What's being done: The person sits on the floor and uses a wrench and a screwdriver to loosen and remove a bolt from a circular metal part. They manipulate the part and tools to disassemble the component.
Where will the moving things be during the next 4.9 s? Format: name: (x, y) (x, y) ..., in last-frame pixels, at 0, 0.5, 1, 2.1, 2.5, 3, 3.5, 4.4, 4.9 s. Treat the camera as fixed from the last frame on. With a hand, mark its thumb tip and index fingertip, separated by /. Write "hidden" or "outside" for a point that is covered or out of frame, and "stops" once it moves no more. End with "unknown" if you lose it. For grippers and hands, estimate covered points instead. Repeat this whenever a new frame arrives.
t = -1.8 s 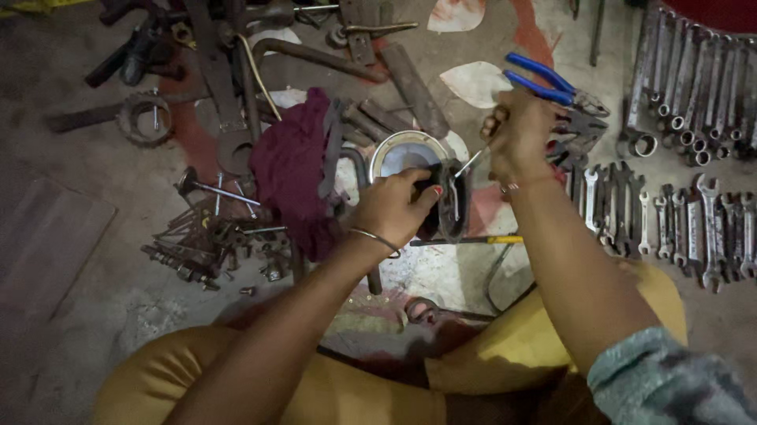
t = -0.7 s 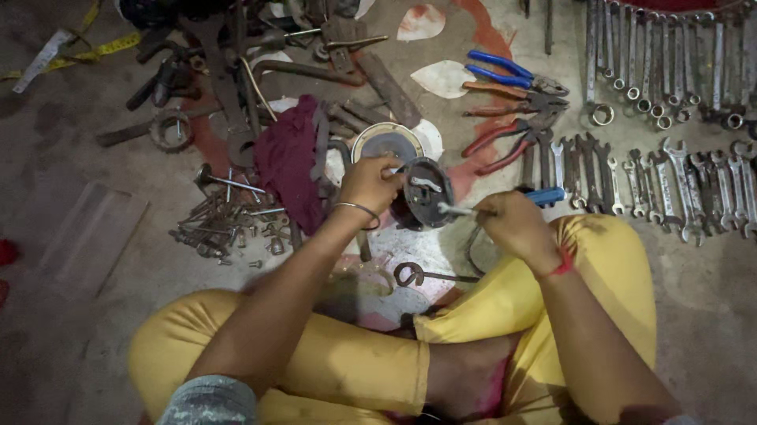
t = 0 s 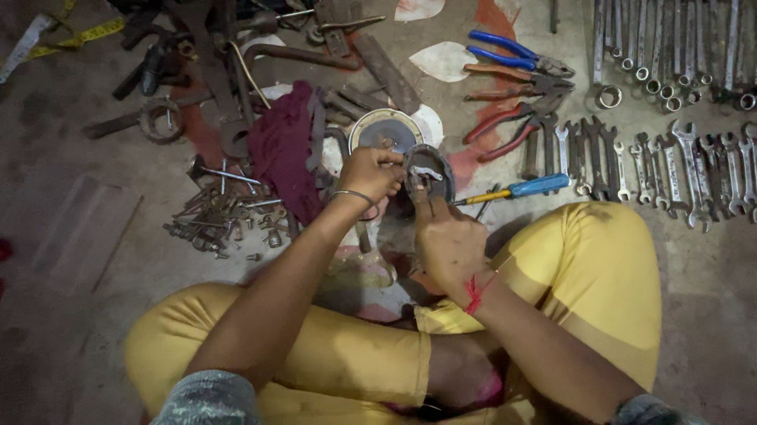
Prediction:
small silver wrench: (428, 198) (428, 193) (423, 188) (416, 182) (431, 187) (435, 196) (446, 184) (427, 144) (423, 134)
right hand: (431, 225)/(423, 187) (430, 220)/(424, 188) (436, 220)/(424, 188) (428, 230)/(421, 183) (446, 229)/(434, 186) (446, 215)/(428, 184) (472, 200)/(449, 176) (447, 109)/(436, 90) (416, 184)/(413, 168)

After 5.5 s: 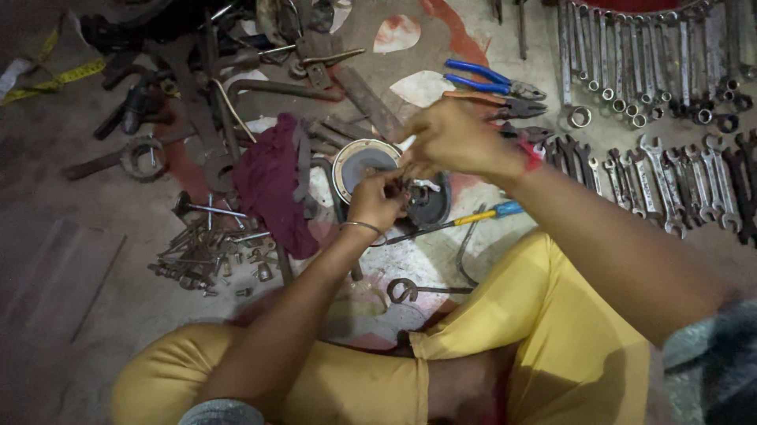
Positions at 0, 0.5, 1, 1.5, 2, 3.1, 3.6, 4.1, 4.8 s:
round black metal housing: (426, 198) (423, 188) (425, 188) (426, 187) (424, 185) (424, 181) (423, 185) stops
small silver wrench: (406, 144) (437, 213) (431, 207) (423, 200) (416, 193) hidden hidden (442, 198) (440, 200)
left hand: (409, 196)/(408, 176) (408, 198)/(404, 167) (400, 194)/(405, 177) (404, 183)/(403, 172) (405, 180)/(402, 171) (396, 180)/(393, 166) (399, 178)/(396, 164) stops
right hand: (418, 155)/(400, 142) (443, 231)/(442, 228) (429, 239)/(431, 231) (419, 236)/(421, 196) (429, 234)/(421, 194) (398, 230)/(399, 220) (439, 242)/(427, 189) (453, 205)/(438, 208) (453, 207)/(447, 217)

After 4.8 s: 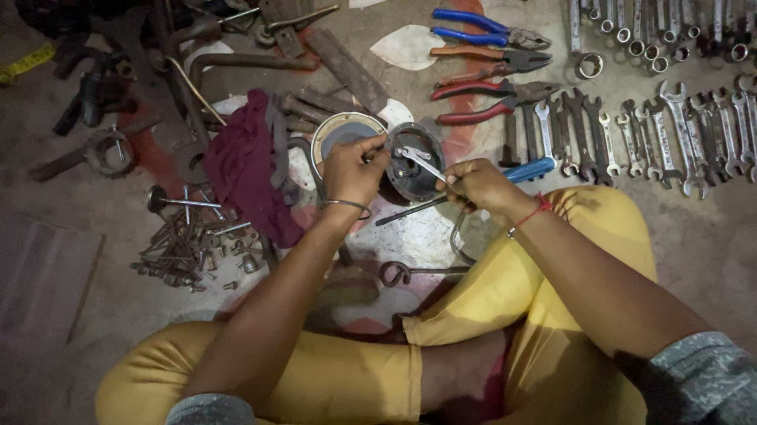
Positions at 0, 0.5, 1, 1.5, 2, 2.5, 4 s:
round black metal housing: (413, 162) (414, 164) (414, 170) (413, 174) (417, 177) (415, 166) (426, 159)
small silver wrench: (433, 171) (433, 165) (434, 152) (426, 136) (428, 160) (430, 183) (421, 128)
right hand: (447, 177)/(441, 189) (446, 175)/(442, 183) (453, 153)/(448, 161) (458, 129)/(448, 124) (432, 138)/(433, 134) (440, 195)/(437, 205) (447, 112)/(447, 107)

